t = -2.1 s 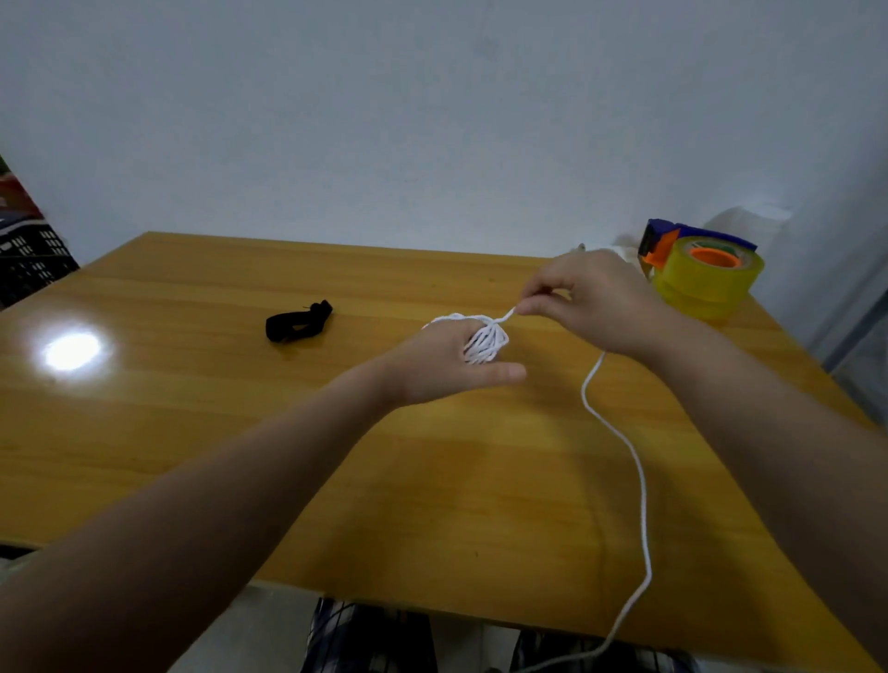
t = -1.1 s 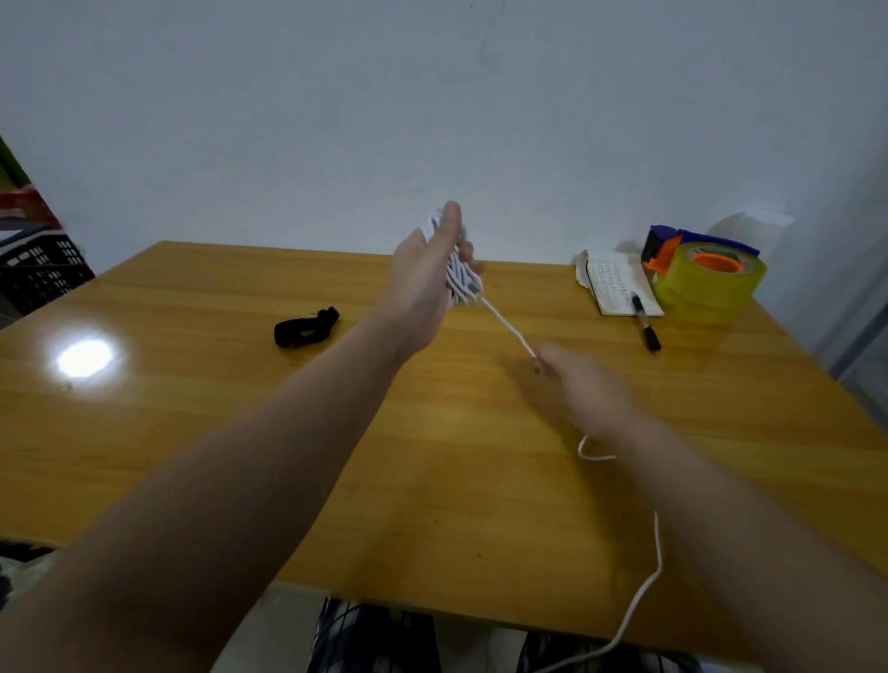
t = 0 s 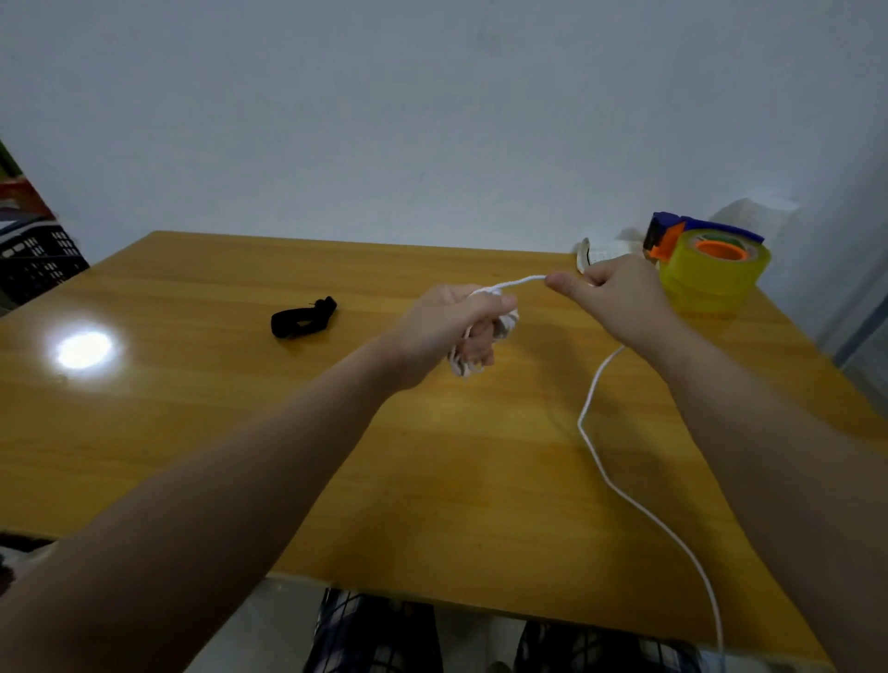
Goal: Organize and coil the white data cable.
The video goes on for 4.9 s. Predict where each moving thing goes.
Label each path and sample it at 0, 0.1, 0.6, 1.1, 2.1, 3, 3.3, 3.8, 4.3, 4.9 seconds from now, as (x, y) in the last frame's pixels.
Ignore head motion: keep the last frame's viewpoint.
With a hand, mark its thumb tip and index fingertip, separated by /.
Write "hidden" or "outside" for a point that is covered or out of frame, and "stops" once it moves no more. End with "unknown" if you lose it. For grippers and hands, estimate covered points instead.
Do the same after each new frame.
white data cable: (486, 330) (490, 321) (481, 298) (410, 280) (462, 300) (460, 302) (460, 327) (454, 315) (436, 300) (491, 349)
left hand: (515, 299)/(499, 331) (513, 276)/(485, 311) (484, 243)/(464, 289) (457, 270)/(431, 310) (460, 244)/(443, 292) (493, 283)/(482, 332) (502, 344)/(454, 349) (451, 259)/(426, 303) (427, 239)/(435, 269) (497, 250)/(528, 340)
right hand: (544, 269)/(609, 297) (542, 265)/(596, 302) (511, 300)/(518, 333) (461, 332)/(462, 334) (512, 319)/(523, 352) (473, 337)/(474, 344) (491, 303)/(498, 305) (527, 296)/(530, 316) (479, 372)/(461, 359) (470, 343)/(490, 258)

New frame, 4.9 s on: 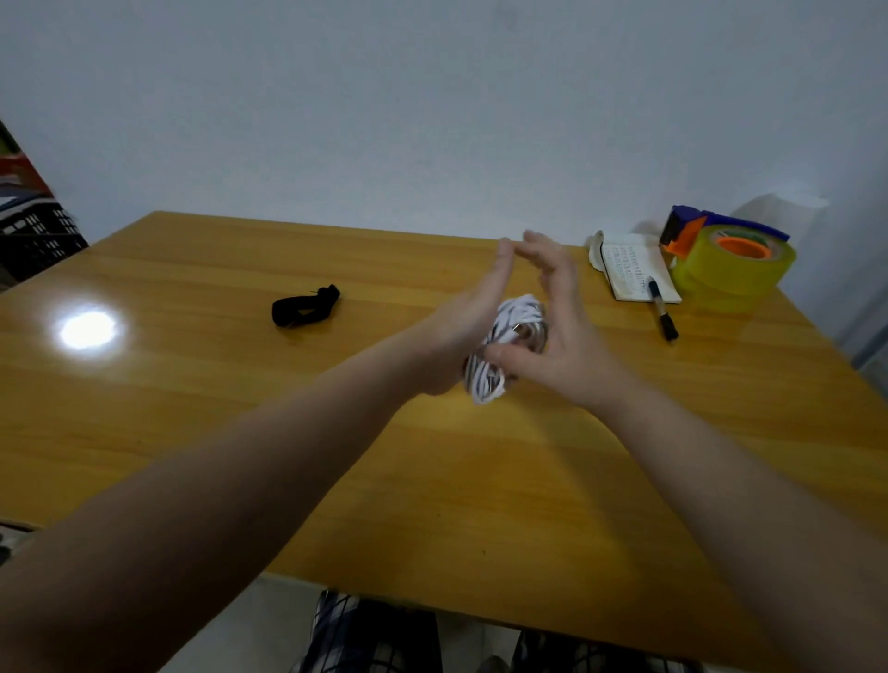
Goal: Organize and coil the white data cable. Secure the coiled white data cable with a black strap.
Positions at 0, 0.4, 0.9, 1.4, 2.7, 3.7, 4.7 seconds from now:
white data cable: (502, 347) (475, 382) (483, 367) (446, 349) (301, 359) (501, 396) (509, 406)
black strap: (305, 308) (305, 308) (305, 308) (305, 308) (302, 307) (515, 344) (527, 307)
left hand: (512, 242)/(541, 338) (467, 271)/(494, 339) (500, 379)/(507, 351) (452, 360)/(458, 346) (290, 321)/(297, 326) (499, 348)/(498, 362) (507, 357)/(518, 349)
right hand: (480, 341)/(505, 250) (464, 353)/(463, 320) (477, 329)/(475, 329) (446, 310)/(443, 311) (329, 327)/(302, 309) (509, 319)/(508, 314) (516, 290)/(506, 290)

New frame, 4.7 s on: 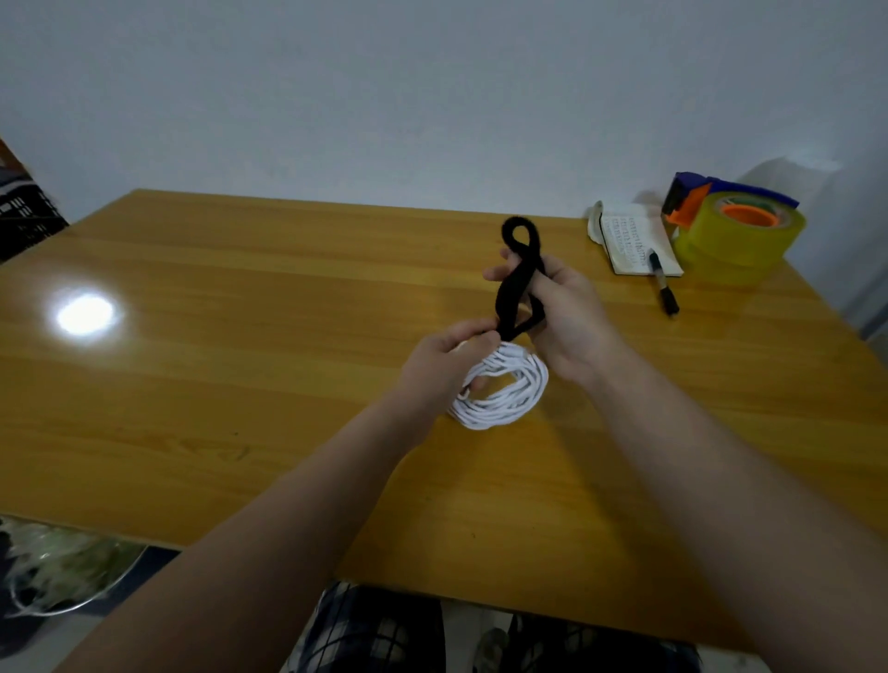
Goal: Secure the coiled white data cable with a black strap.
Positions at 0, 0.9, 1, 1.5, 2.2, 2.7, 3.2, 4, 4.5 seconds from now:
white data cable: (499, 386) (474, 383) (473, 390) (499, 388) (473, 389) (480, 395) (482, 394) (485, 385) (489, 372)
black strap: (519, 282) (525, 312) (519, 350) (480, 333) (489, 327) (488, 333) (486, 343) stops
left hand: (498, 334)/(509, 326) (465, 333)/(476, 345) (468, 338)/(479, 349) (495, 331)/(512, 330) (467, 325)/(478, 344) (479, 317)/(491, 337) (486, 327)/(504, 327) (485, 332)/(492, 351) (489, 341)/(491, 334)
right hand: (507, 263)/(496, 263) (577, 320)/(573, 321) (565, 337)/(573, 314) (470, 310)/(470, 340) (477, 343)/(473, 321) (480, 369)/(476, 355) (468, 388)/(481, 341) (489, 357)/(480, 334) (486, 348)/(479, 320)

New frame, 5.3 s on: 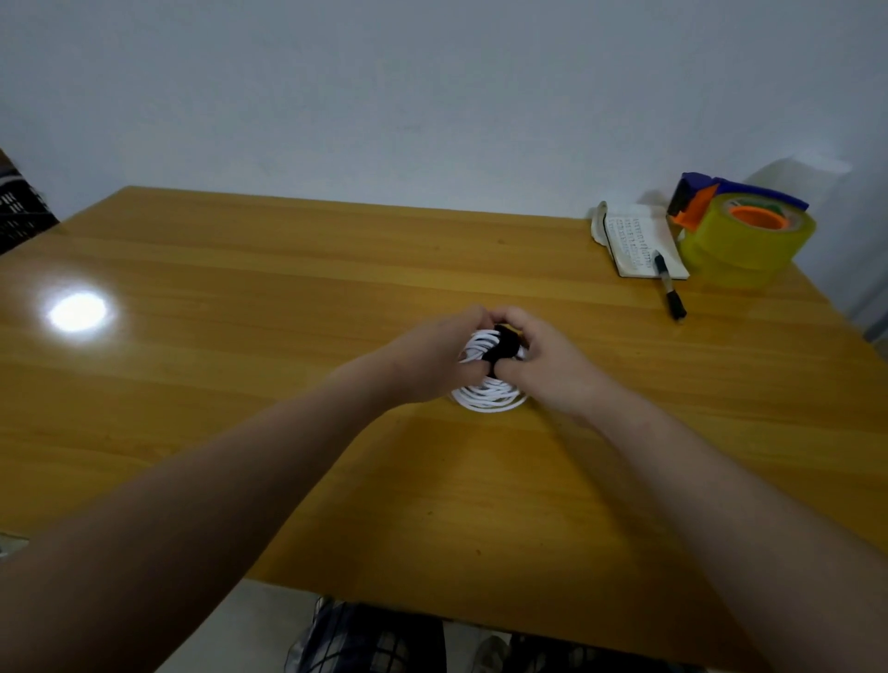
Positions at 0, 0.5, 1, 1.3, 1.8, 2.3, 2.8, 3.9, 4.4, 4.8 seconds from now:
white data cable: (490, 379) (484, 383) (492, 374) (486, 384) (495, 369) (484, 379) (467, 380) (452, 361) (485, 387) (493, 390)
black strap: (502, 346) (502, 354) (501, 344) (497, 360) (509, 341) (502, 344) (479, 359) (481, 343) (526, 306) (505, 366)
left hand: (489, 362)/(491, 331) (480, 359)/(482, 331) (489, 358)/(488, 328) (476, 360)/(479, 340) (492, 352)/(495, 346) (484, 359)/(476, 353) (462, 369)/(458, 376) (449, 347)/(445, 346) (485, 379)/(479, 382) (492, 381)/(482, 385)
right hand: (489, 367)/(474, 325) (484, 370)/(486, 328) (490, 375)/(474, 332) (491, 371)/(486, 322) (521, 326)/(517, 331) (513, 322)/(508, 332) (502, 359)/(494, 349) (490, 306)/(489, 321) (537, 243)/(531, 245) (497, 322)/(505, 333)

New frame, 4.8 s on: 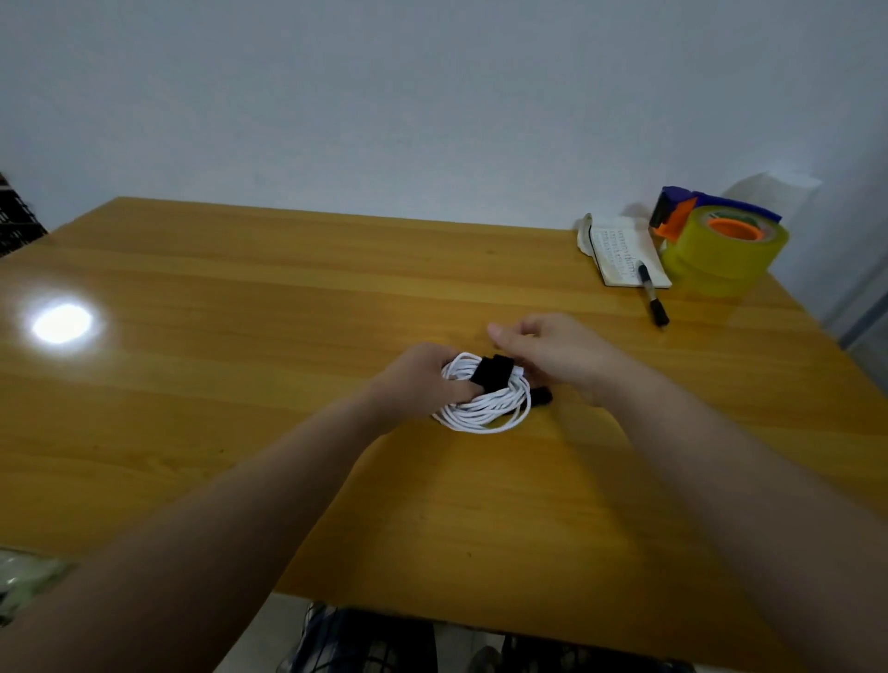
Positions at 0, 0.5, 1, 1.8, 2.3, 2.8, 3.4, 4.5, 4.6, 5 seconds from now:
white data cable: (483, 395) (480, 382) (487, 371) (502, 365) (518, 346) (486, 353) (481, 350) (484, 391) (482, 401) (474, 395)
black strap: (494, 372) (494, 350) (497, 342) (515, 336) (524, 318) (497, 325) (488, 321) (504, 363) (501, 378) (492, 373)
left hand: (482, 387)/(472, 391) (473, 360)/(468, 345) (477, 351)/(482, 342) (485, 347)/(490, 317) (509, 338)/(509, 304) (483, 339)/(479, 315) (472, 337)/(474, 317) (490, 373)/(482, 382) (488, 383)/(486, 386) (485, 379)/(476, 388)
right hand: (486, 328)/(494, 340) (481, 358)/(487, 331) (483, 367)/(480, 344) (503, 350)/(508, 318) (515, 346)/(508, 307) (491, 343)/(505, 296) (504, 294)/(495, 306) (507, 355)/(487, 338) (506, 373)/(475, 359) (501, 366)/(487, 359)

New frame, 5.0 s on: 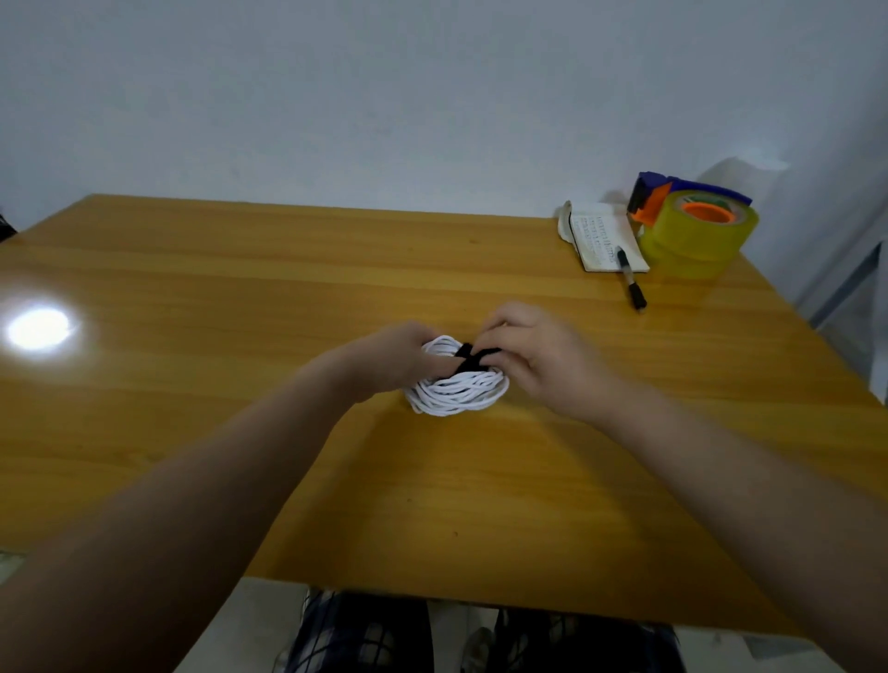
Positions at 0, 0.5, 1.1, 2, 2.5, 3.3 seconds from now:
white data cable: (458, 380) (463, 383) (471, 379) (461, 365) (427, 298) (379, 258)
black strap: (475, 358) (478, 335) (486, 336) (473, 321) (449, 296) (391, 255)
left hand: (468, 365)/(460, 373) (462, 362)/(462, 351) (470, 356)/(477, 333) (455, 339)/(450, 314) (435, 307)/(424, 269) (357, 230)/(353, 234)
right hand: (483, 351)/(469, 345) (492, 279)/(482, 286) (488, 285)/(481, 266) (430, 307)/(448, 323) (456, 249)/(459, 273) (391, 257)/(401, 262)

